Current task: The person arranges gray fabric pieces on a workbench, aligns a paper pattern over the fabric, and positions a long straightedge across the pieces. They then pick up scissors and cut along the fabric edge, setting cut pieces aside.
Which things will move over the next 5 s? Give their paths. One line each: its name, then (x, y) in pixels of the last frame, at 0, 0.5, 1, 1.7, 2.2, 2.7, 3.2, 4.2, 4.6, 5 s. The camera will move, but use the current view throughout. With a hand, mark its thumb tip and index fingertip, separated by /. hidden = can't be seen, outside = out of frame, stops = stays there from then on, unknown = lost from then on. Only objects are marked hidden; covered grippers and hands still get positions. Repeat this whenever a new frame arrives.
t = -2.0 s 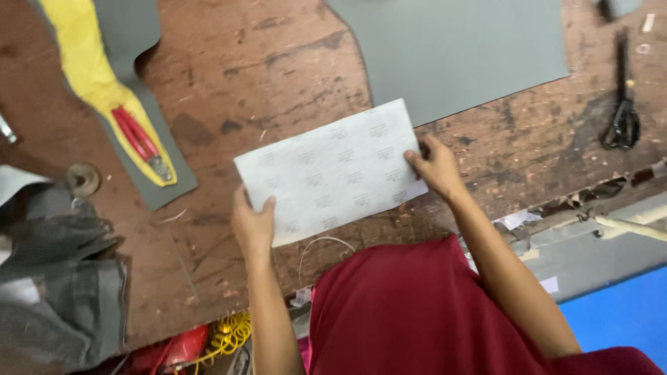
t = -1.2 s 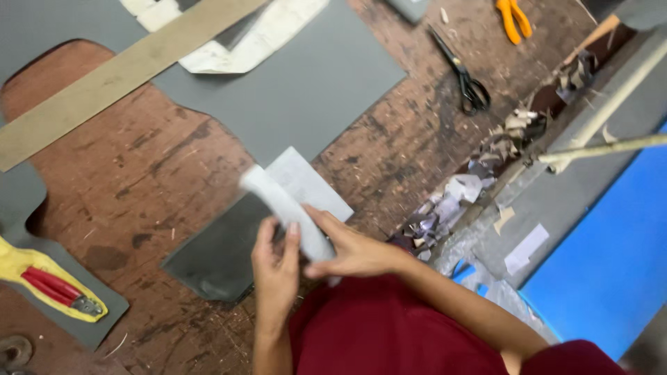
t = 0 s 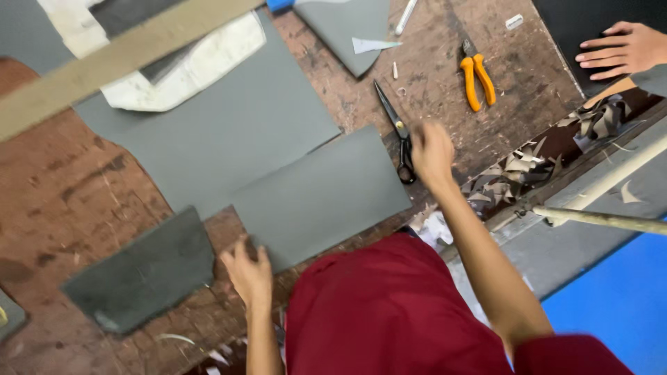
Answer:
small white chalk stick: (395, 71) (402, 73) (340, 206) (333, 232) (331, 231) (341, 236) (359, 208) hidden hidden hidden
left hand: (263, 247)/(244, 233) (288, 262)/(274, 251) (337, 240)/(320, 208) (332, 253)/(318, 209) (334, 253)/(320, 207) (334, 252)/(320, 207) (335, 252)/(320, 207) (333, 254)/(337, 205) (334, 250)/(335, 201) (334, 261)/(336, 210)
right hand: (414, 132)/(416, 126) (397, 68)/(405, 62) (341, 211)/(335, 200) (337, 234)/(335, 229) (338, 230)/(339, 227) (342, 234)/(341, 232) (362, 207)/(358, 202) (360, 247)/(344, 216) (354, 259)/(344, 231) (355, 246)/(345, 219)

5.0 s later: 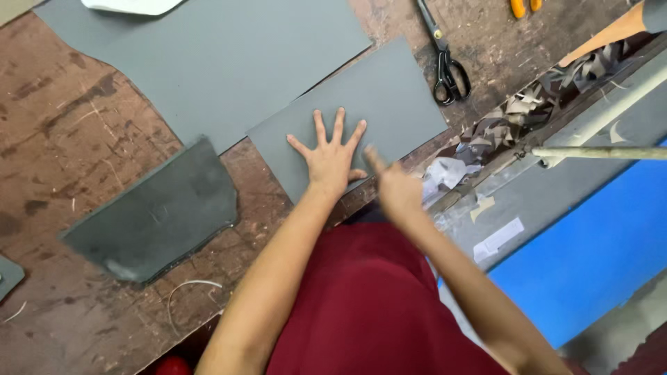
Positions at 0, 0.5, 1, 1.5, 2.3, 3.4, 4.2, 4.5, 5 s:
small white chalk stick: hidden (389, 159) (357, 155) (355, 168) (367, 137) (364, 149) (357, 150) (366, 161) (415, 132)
left hand: (361, 187)/(361, 131) (351, 179)/(343, 120) (352, 180)/(341, 116) (353, 181)/(342, 116) (352, 184)/(340, 119) (351, 179)/(354, 120) stops
right hand: (383, 169)/(372, 140) (385, 167)/(381, 153) (361, 159)/(358, 150) (358, 167)/(356, 163) (374, 139)/(371, 133) (366, 152)/(365, 148) (363, 149)/(364, 147) (371, 159)/(372, 157) (418, 133)/(420, 133)

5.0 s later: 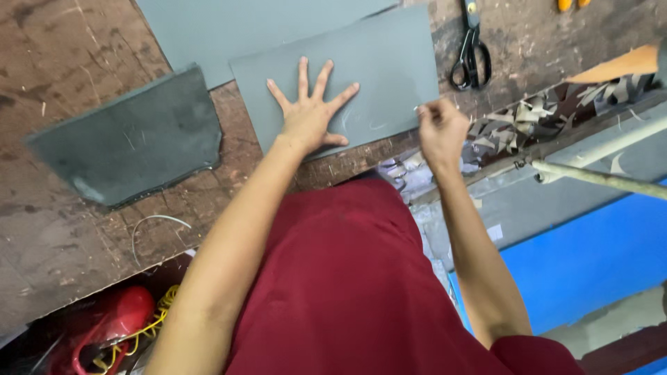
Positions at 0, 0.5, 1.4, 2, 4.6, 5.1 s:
gray rectangular fabric piece with white backing: (339, 83) (341, 89) (344, 87) (323, 93) (323, 93) (335, 78)
small white chalk stick: (419, 109) (427, 87) (443, 43) (409, 98) hidden hidden
left hand: (344, 148)/(357, 87) (254, 130)/(245, 109) (269, 152)/(248, 136) (385, 132)/(384, 76) (379, 244)/(343, 237) (344, 270)/(318, 270)
right hand: (422, 110)/(425, 111) (479, 117)/(478, 107) (450, 38)/(445, 32) (414, 101)/(411, 98) unknown

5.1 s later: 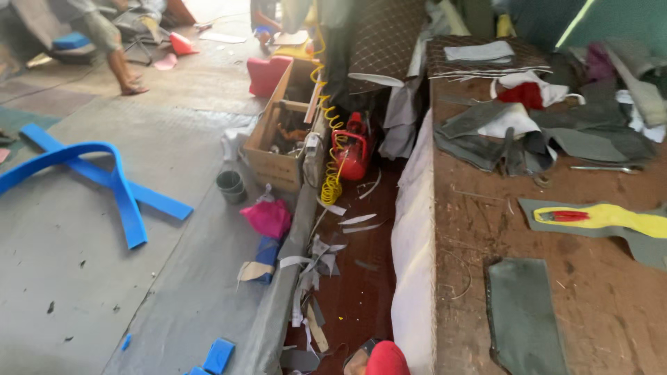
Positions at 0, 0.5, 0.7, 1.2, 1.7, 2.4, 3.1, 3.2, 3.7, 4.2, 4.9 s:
left hand: outside/(367, 348) outside outside outside outside outside outside outside outside outside outside

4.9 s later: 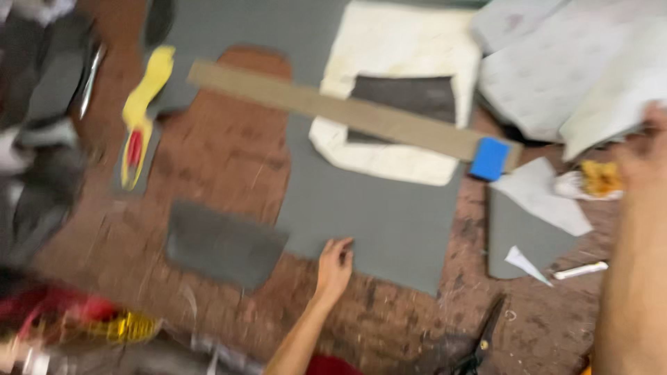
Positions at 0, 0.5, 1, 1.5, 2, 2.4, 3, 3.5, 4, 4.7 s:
worn dark gray trapezoid leather piece: (224, 245) (220, 239) (255, 263) (287, 270) (286, 280) (255, 276) (250, 277) (261, 282) (262, 282) (463, 311)
left hand: (350, 254)/(352, 240) (278, 271)/(250, 249) (293, 319)/(297, 314) (171, 279)/(168, 271) (121, 191)/(103, 187) (118, 195)/(120, 197) (110, 217)/(111, 220) (98, 213)/(97, 215) (210, 269)/(211, 245) (294, 289)/(292, 267)
right hand: (620, 112)/(615, 98) (417, 254)/(406, 243) (343, 305)/(341, 299) (333, 300)/(340, 315) (321, 323)/(331, 324) (253, 291)/(262, 285) (239, 293)/(248, 286) (258, 315)/(266, 309) (318, 329)/(336, 335) (512, 353)/(515, 353)

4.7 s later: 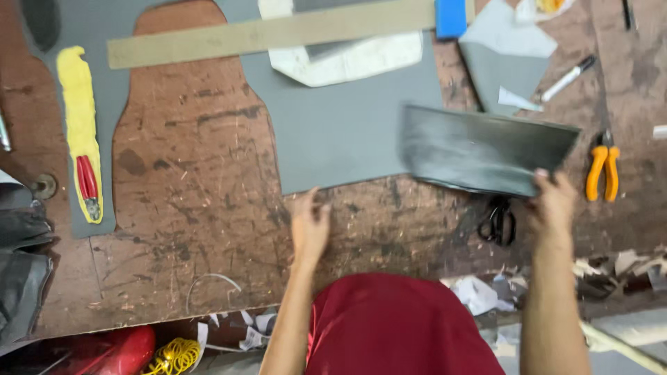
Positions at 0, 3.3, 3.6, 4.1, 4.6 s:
worn dark gray trapezoid leather piece: (485, 151) (508, 148) stops
large gray fabric sheet with cutouts: (349, 109) (334, 128) (328, 135) (325, 126) (321, 128)
right hand: (538, 169)/(539, 168) (354, 190)/(352, 199) (346, 198)/(344, 207) (378, 198)/(379, 201) (360, 190)/(358, 197)

